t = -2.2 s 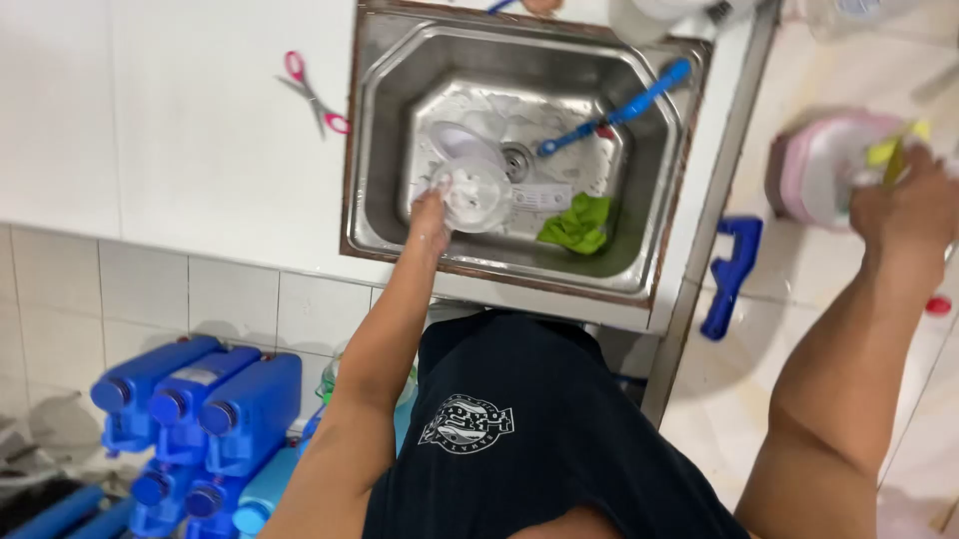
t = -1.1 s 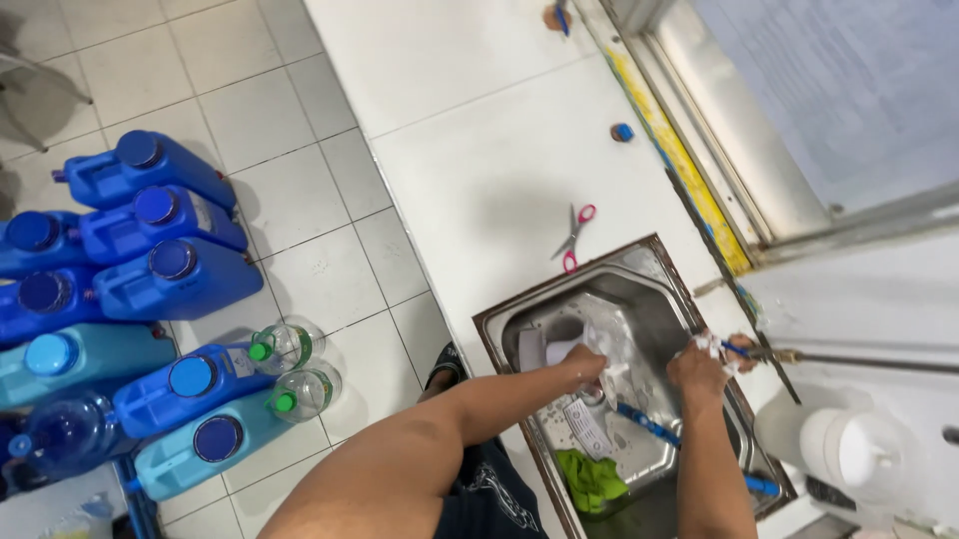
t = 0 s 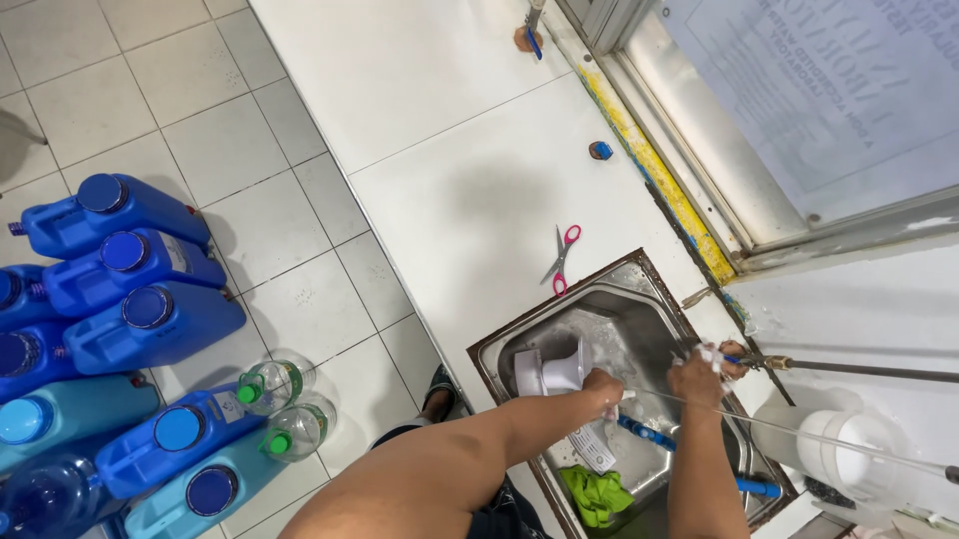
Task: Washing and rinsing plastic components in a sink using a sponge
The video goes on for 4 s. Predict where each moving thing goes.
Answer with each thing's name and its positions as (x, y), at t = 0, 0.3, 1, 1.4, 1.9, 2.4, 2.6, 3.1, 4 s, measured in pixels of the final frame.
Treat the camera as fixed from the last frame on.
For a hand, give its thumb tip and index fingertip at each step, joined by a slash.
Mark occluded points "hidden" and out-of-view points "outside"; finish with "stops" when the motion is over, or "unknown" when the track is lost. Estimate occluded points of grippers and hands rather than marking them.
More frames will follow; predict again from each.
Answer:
translucent round plastic disc: (611, 374) (630, 368) (680, 362) (677, 374) (685, 360) (665, 341) (672, 378) (653, 397) (670, 375)
left hand: (617, 389)/(612, 401) (628, 377)/(616, 370) (684, 354)/(686, 360) (687, 381)/(681, 374) (700, 345)/(694, 363) (670, 340)/(664, 343) (674, 375)/(669, 363) (689, 378)/(678, 374) (665, 363)/(655, 371)
right hand: (675, 364)/(695, 354) (633, 368)/(638, 371) (694, 355)/(692, 370) (699, 371)/(695, 376) (695, 357)/(694, 365) (679, 357)/(677, 367) (673, 377)/(668, 384) (667, 397)/(675, 376) (657, 363)/(674, 370)

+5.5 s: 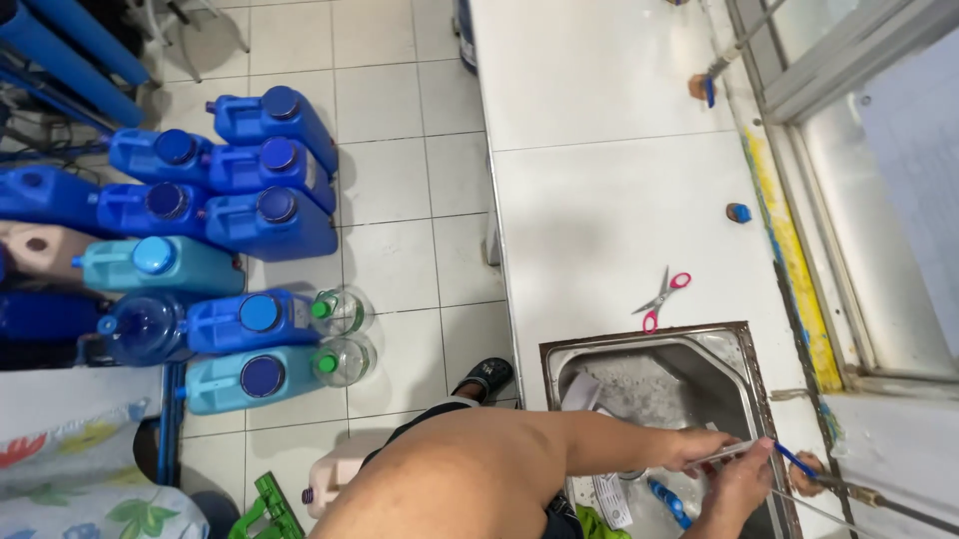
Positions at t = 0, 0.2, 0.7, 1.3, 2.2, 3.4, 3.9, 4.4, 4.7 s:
translucent round plastic disc: (727, 454) (770, 456) (751, 454) (762, 505) (749, 448) (750, 440) (788, 460) (716, 434) (733, 488)
left hand: (741, 441)/(735, 462) (773, 461)/(761, 480) (759, 457)/(741, 460) (774, 491)/(778, 479) (735, 435)/(724, 433) (743, 435)/(736, 430) (804, 459)/(772, 452) (717, 437)/(707, 423) (730, 484)/(734, 479)
right hand: (771, 439)/(746, 447) (762, 449)/(769, 460) (767, 440)/(744, 460) (787, 515)/(770, 506) (751, 442)/(745, 449) (724, 416)/(732, 437) (754, 463)/(757, 452) (744, 416)/(737, 434) (775, 482)/(771, 490)

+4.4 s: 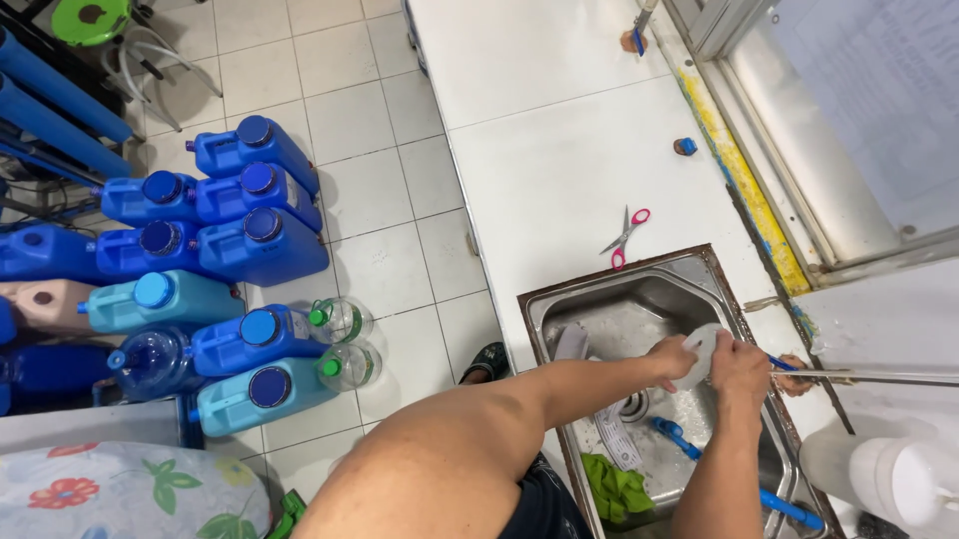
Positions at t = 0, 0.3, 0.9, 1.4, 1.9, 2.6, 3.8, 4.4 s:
translucent round plastic disc: (700, 355) (724, 401) (741, 378) (746, 374) (720, 373) (736, 386) (762, 389) (812, 418)
left hand: (700, 356)/(692, 348) (723, 402)/(728, 397) (714, 331)/(706, 357) (700, 354)/(738, 374) (677, 353)/(700, 370) (709, 365)/(701, 385) (682, 361)/(680, 355) (754, 363)/(757, 365)
right hand: (721, 331)/(721, 352) (754, 379)/(755, 391) (759, 357)/(754, 369) (762, 369)/(755, 360) (749, 376)/(755, 378) (741, 377)/(735, 373) (718, 417)/(734, 401) (806, 418)/(796, 414)

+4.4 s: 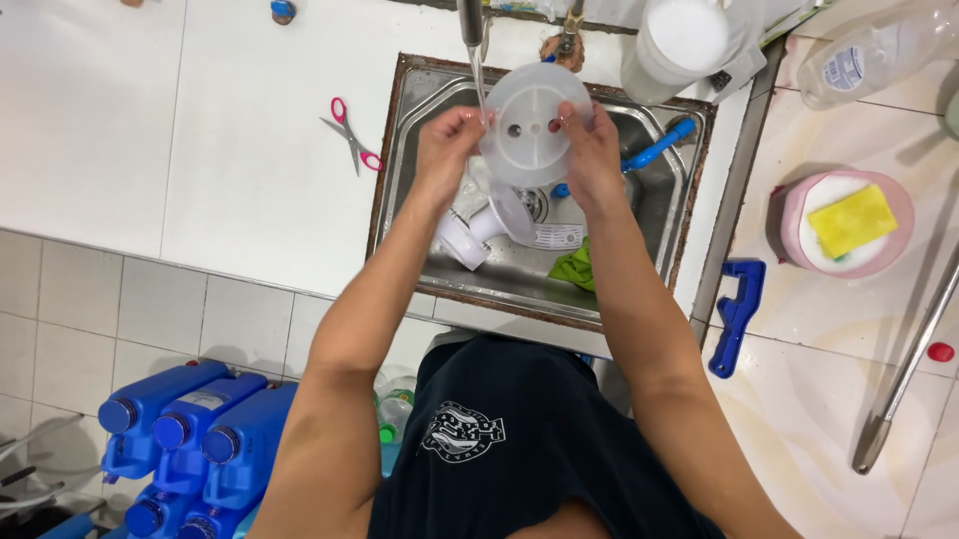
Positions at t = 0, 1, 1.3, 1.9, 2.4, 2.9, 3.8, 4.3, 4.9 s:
translucent round plastic disc: (535, 127) (505, 146) (517, 158) (511, 148) (376, 174) (247, 198) (238, 209) stops
white plastic funnel: (503, 216) (503, 216) (503, 216) (503, 216) (503, 216) (471, 164) (535, 159) (502, 146) (456, 146)
left hand: (488, 121)/(492, 119) (490, 130)/(504, 142) (487, 142)/(502, 164) (497, 156)/(498, 159) (379, 182)/(383, 175) (273, 226)/(256, 204) (502, 126)/(510, 130) (463, 144)/(473, 142) (406, 146)/(422, 151)
right hand: (564, 103)/(565, 102) (498, 133)/(498, 127) (532, 114)/(529, 118) (510, 185)/(505, 182) (474, 181)/(503, 172) (492, 153)/(498, 144) (496, 209)/(495, 178) (489, 163)/(483, 164) (498, 116)/(512, 138)

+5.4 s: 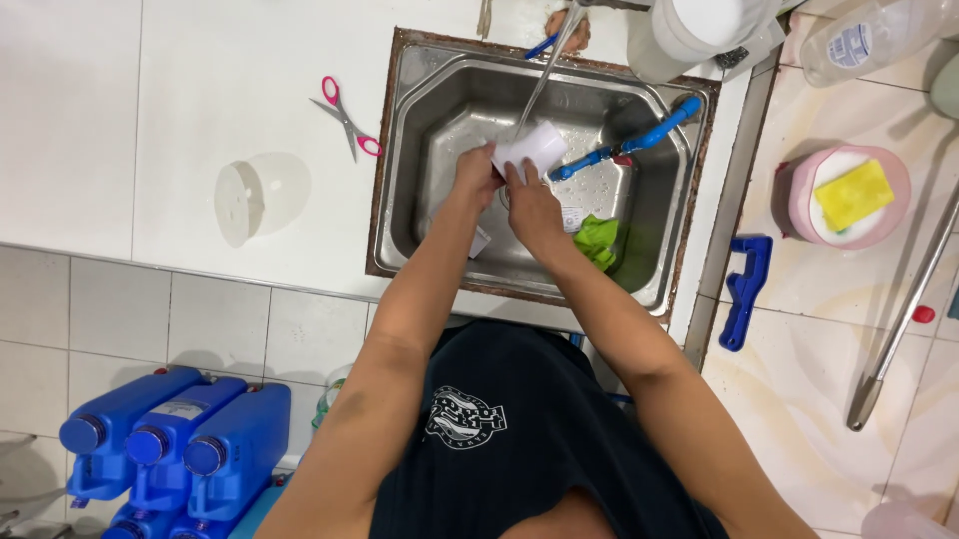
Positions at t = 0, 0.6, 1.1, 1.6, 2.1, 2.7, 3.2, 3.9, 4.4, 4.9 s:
white plastic funnel: (526, 151) (486, 155) (500, 146) (491, 125) (498, 128) (521, 120) (513, 129) (507, 172) (538, 116) (458, 156)
white slotted plastic grille: (572, 220) (572, 220) (572, 220) (572, 220) (572, 220) (572, 220) (572, 220) (572, 220) (551, 216) (539, 220)
left hand: (496, 138)/(495, 147) (435, 152)/(444, 151) (446, 138)/(461, 139) (437, 119)/(457, 122) (443, 123)/(464, 124) (517, 171)/(537, 156) (514, 204)/(498, 129) (490, 130)/(470, 124) (494, 134)/(493, 132) (476, 190)/(480, 189)
right hand: (514, 193)/(509, 166) (487, 117)/(486, 131) (499, 105)/(501, 127) (506, 117)/(511, 141) (514, 116)/(512, 132) (564, 105)/(594, 68) (555, 133)/(559, 114) (556, 168)/(558, 149) (568, 221)/(570, 213) (553, 227)/(554, 209)

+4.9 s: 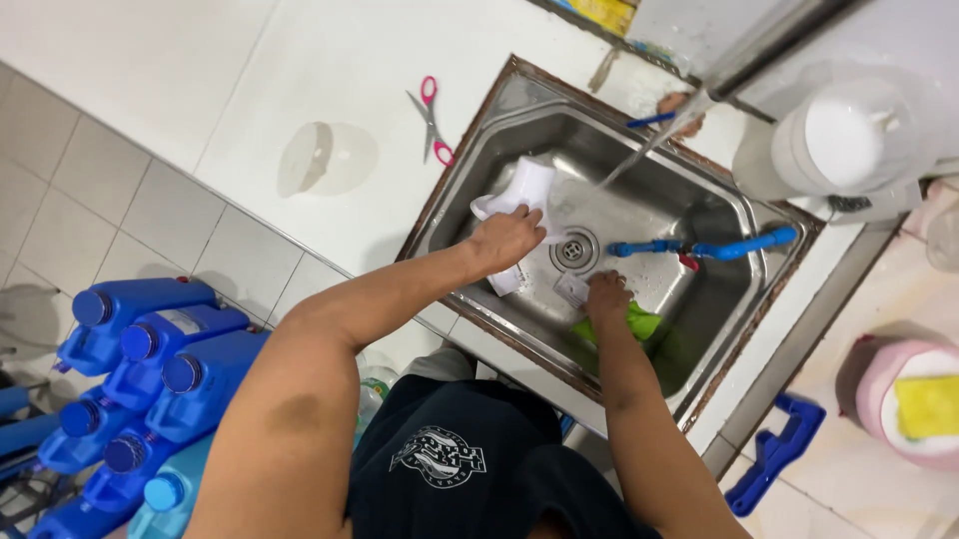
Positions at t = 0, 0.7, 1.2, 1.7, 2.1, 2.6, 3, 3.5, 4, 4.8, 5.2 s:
white plastic funnel: (520, 199) (503, 198) (497, 183) (267, 67) (222, 88) (207, 87) stops
white slotted plastic grille: (577, 289) (580, 172) (567, 168) (569, 205) (584, 186) (590, 192) (596, 187) (579, 184) (598, 211) (608, 213) (613, 213)
small white plastic tray: (505, 279) (505, 279) (505, 279) (505, 279) (505, 279) (505, 279) (505, 279) (505, 279) (505, 279) (505, 279) (548, 303)
left hand: (526, 237)/(530, 237) (489, 232)/(485, 238) (482, 216)/(477, 225) (260, 99)/(250, 113) (216, 123)/(225, 145) (585, 219)/(564, 175) (593, 161)/(624, 173) (564, 157)/(594, 158) (605, 191)/(619, 198) (605, 249)/(608, 232) (604, 244)/(614, 198)
right hand: (590, 299)/(598, 282) (569, 181)/(575, 180) (566, 171)/(555, 170) (547, 214)/(571, 205) (572, 180)/(587, 195) (572, 205)/(601, 187) (570, 213)/(595, 180) (545, 227)/(574, 190) (620, 216)/(584, 236) (492, 198)/(515, 195) (520, 255)/(552, 228)

